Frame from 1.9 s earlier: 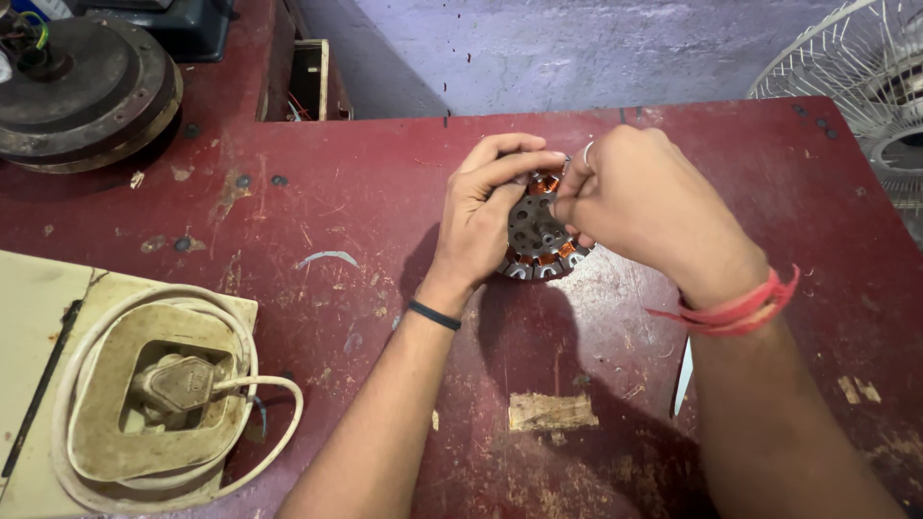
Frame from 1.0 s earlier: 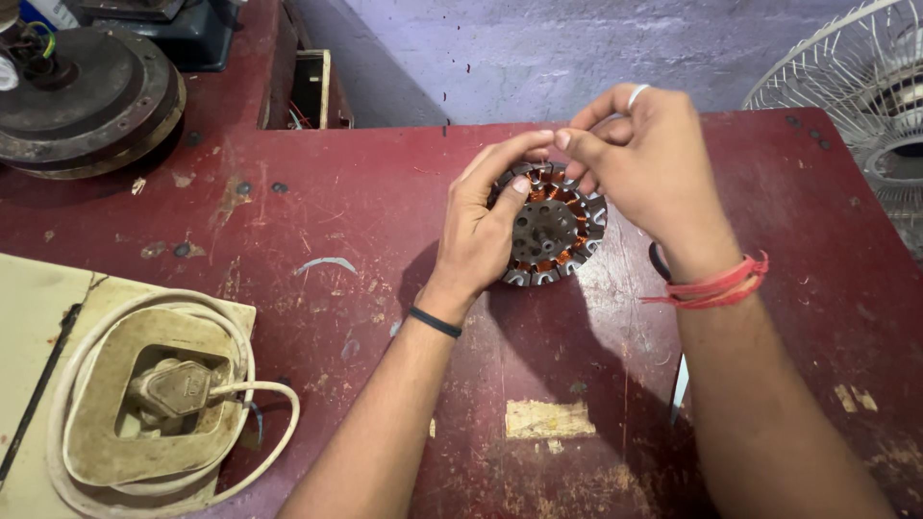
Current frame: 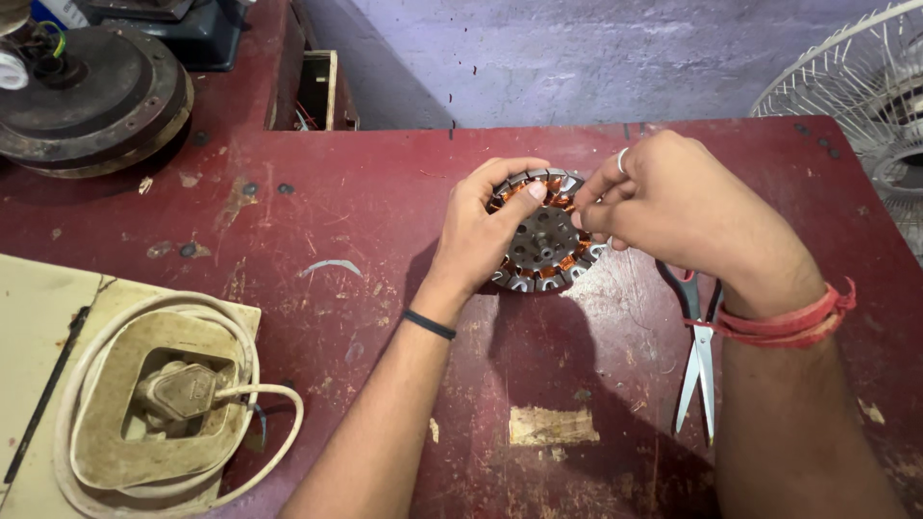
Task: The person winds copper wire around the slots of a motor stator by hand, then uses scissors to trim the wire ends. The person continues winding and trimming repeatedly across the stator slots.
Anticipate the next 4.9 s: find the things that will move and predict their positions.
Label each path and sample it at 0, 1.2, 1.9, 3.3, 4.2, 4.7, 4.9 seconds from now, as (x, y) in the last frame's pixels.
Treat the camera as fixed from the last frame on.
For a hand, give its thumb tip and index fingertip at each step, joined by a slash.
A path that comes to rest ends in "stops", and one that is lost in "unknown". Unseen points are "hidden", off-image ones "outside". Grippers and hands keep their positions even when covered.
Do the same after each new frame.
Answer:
round motor stator with copper coils: (544, 232) (550, 208) (542, 234) (535, 245) (540, 226) stops
thin copper wire strand: (567, 211) hidden hidden (519, 311) hidden hidden hidden
left hand: (538, 189)/(544, 171) (538, 190)/(543, 159) (536, 188)/(546, 165) (532, 185)/(540, 161) (526, 179)/(544, 159) (514, 200)/(558, 168) (512, 206)/(558, 185)
right hand: (581, 213)/(583, 213) (499, 277)/(532, 278) (465, 481)/(502, 470) (525, 203)/(521, 198) (508, 290)/(526, 280) (571, 220)/(580, 236) (582, 263)/(572, 265)

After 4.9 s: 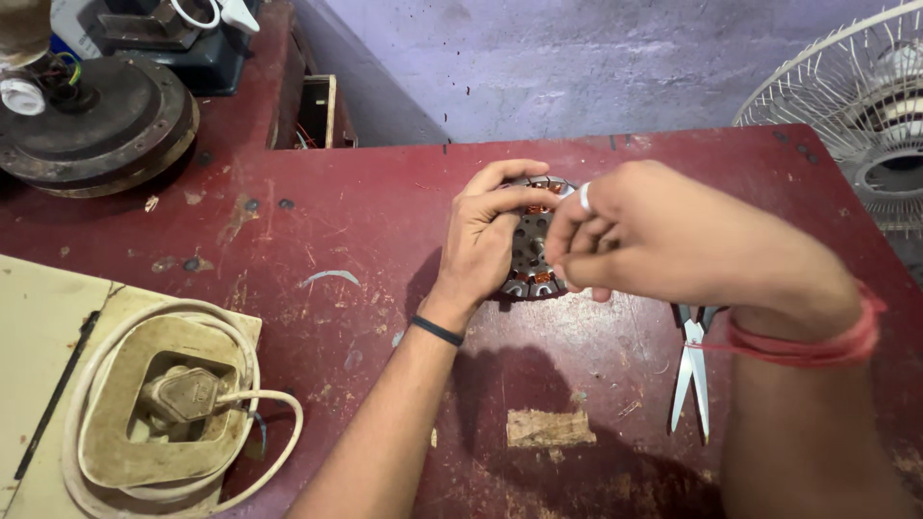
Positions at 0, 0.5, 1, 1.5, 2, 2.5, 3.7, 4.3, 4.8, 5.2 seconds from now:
thin copper wire strand: hidden (559, 168) (555, 189) (555, 190) (561, 206) (563, 222) (503, 264) (546, 182) (551, 187) (550, 188)
left hand: (508, 218)/(552, 197) (523, 194)/(528, 156) (523, 195)/(542, 164) (537, 189)/(536, 169) (531, 198)/(538, 181) (519, 189)/(535, 190) (529, 192)/(534, 174) (530, 185)/(533, 175) (539, 191)/(539, 185) (539, 195)/(537, 185)
right hand: (576, 269)/(566, 272) (570, 151)/(580, 149) (570, 183)/(570, 174) (574, 197)/(566, 186) (581, 209)/(572, 197) (580, 224)/(577, 226) (486, 354)/(471, 341) (567, 188)/(555, 181) (559, 192)/(552, 185) (560, 196)/(550, 189)

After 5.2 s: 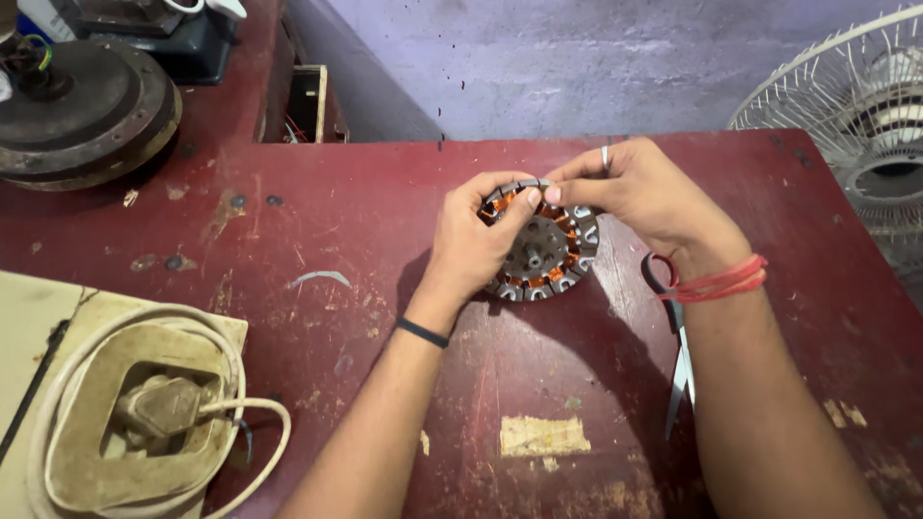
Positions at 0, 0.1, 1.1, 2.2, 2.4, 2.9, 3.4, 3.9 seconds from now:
thin copper wire strand: (545, 187) (544, 188) (542, 190) (491, 305) (490, 301) (484, 313) (522, 242) (553, 184)
left hand: (534, 194)/(532, 184) (532, 195)/(531, 184) (531, 196)/(528, 186) (525, 190)/(530, 182) (526, 193)/(529, 181) (533, 193)/(532, 181) (507, 223)/(549, 209) (525, 199)/(538, 181)
right hand: (555, 195)/(545, 187) (553, 195)/(543, 186) (558, 188)/(544, 189) (543, 232)/(537, 207) (525, 220)/(536, 214) (430, 503)/(415, 489) (429, 488)/(414, 465) (572, 188)/(565, 174)

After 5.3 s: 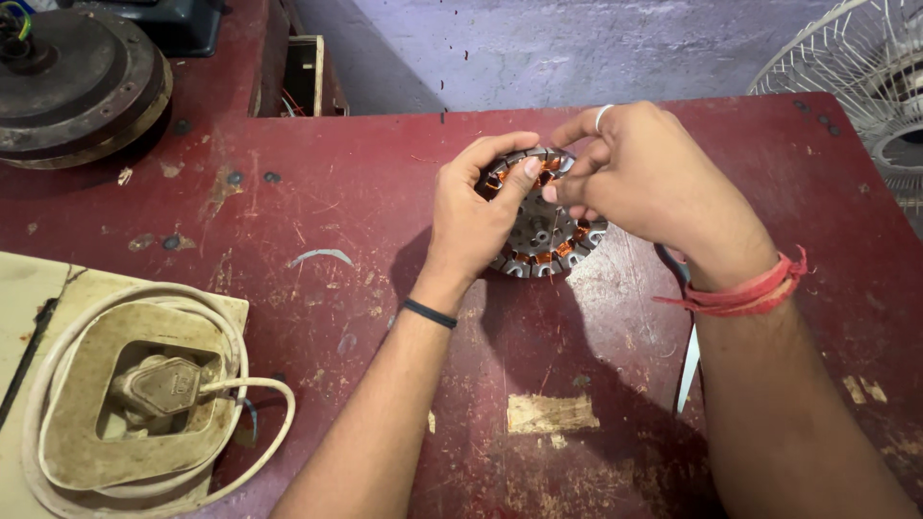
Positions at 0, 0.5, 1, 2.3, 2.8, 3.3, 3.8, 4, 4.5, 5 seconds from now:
thin copper wire strand: (554, 221) (555, 223) (549, 220) hidden (514, 239) (557, 159) (554, 160) (565, 165) (560, 186) (557, 220)
left hand: (537, 163)/(532, 142) (512, 168)/(524, 153) (508, 171)/(532, 165) (548, 208)/(543, 148) (547, 204)/(545, 155) (547, 177)/(543, 152) stops
right hand: (557, 193)/(552, 152) (563, 184)/(565, 154) (555, 196)/(560, 177) (466, 305)/(478, 297) (436, 360)/(448, 345) (572, 149)/(569, 132) (577, 161)/(565, 138) (583, 156)/(566, 138) (573, 158)/(563, 141) (574, 158)/(565, 138)

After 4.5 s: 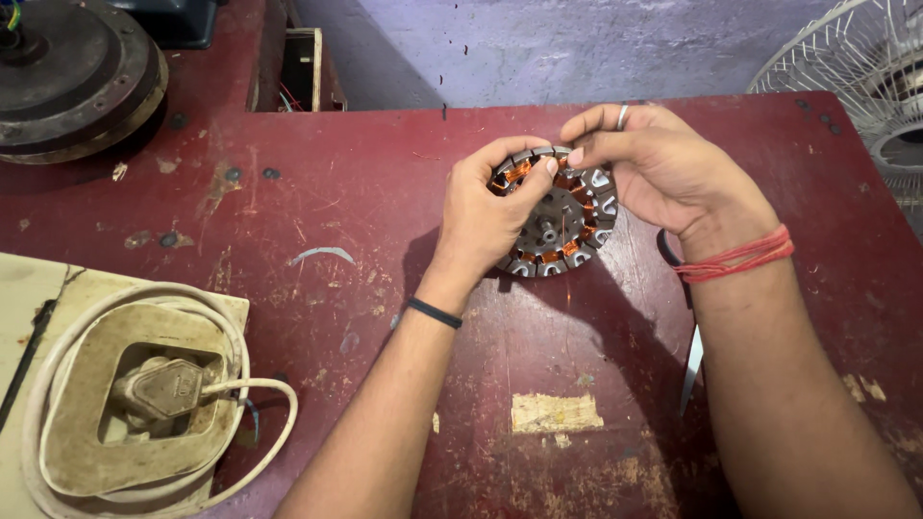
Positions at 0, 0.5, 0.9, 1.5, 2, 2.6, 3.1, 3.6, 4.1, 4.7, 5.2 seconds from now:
thin copper wire strand: (568, 180) (564, 214) (567, 221) (567, 221) (568, 222) (564, 208) (568, 210) (571, 212) (563, 215) (554, 202) (567, 256)
left hand: (552, 163)/(548, 151) (554, 164)/(549, 152) (556, 163)/(550, 151) (556, 163)/(550, 151) (554, 163)/(552, 153) (549, 162)/(549, 150) (548, 161)/(547, 150) (545, 160)/(547, 153) (544, 164)/(545, 156) (546, 162)/(545, 145) (524, 195)/(572, 176)
right hand: (582, 152)/(572, 134) (582, 152)/(574, 131) (581, 151)/(577, 132) (581, 153)/(580, 136) (583, 156)/(595, 128) (577, 153)/(588, 125) (573, 159)/(613, 119) (579, 157)/(599, 120) (573, 156)/(612, 119) (569, 211)/(616, 227) (573, 304)/(563, 311)

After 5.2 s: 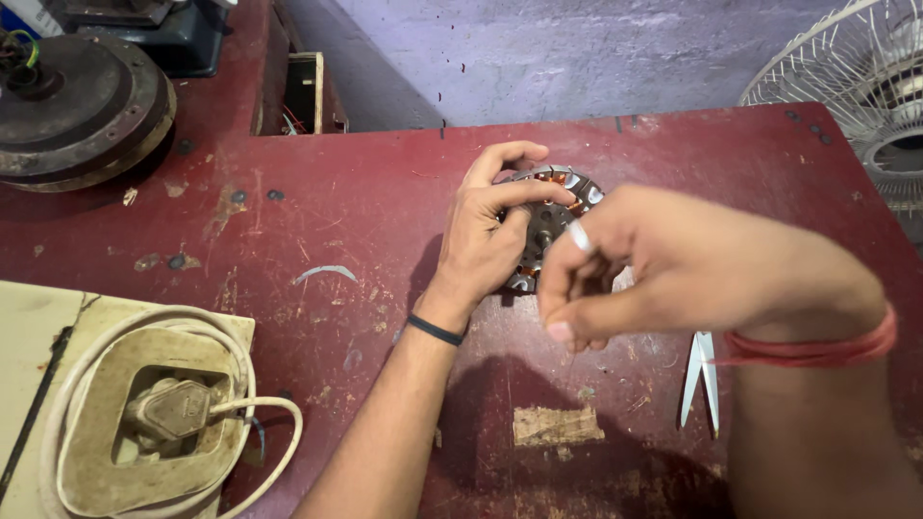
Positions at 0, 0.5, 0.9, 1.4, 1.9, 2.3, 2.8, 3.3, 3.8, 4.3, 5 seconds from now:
thin copper wire strand: (558, 274) (509, 248) (549, 267) (564, 122) (561, 132) (577, 143) (571, 177) (565, 187) (564, 196) (564, 200) (562, 210)
left hand: (516, 213)/(562, 194) (561, 215)/(554, 182) (546, 189)/(548, 179) (543, 186)/(536, 173) (532, 185)/(528, 150) (534, 183)/(540, 154) (535, 177)/(529, 160) (517, 179)/(525, 166) (543, 185)/(534, 160) (540, 196)/(544, 181) (538, 193)/(541, 185)
right hand: (565, 321)/(556, 328) (510, 284)/(511, 274) (549, 309)/(551, 300) (593, 132)/(593, 129) (585, 121)/(590, 138) (596, 125)/(602, 131) (584, 182)/(584, 178) (582, 189)/(586, 179) (583, 195)/(586, 186) (590, 204)/(584, 190) (604, 216)/(592, 216)

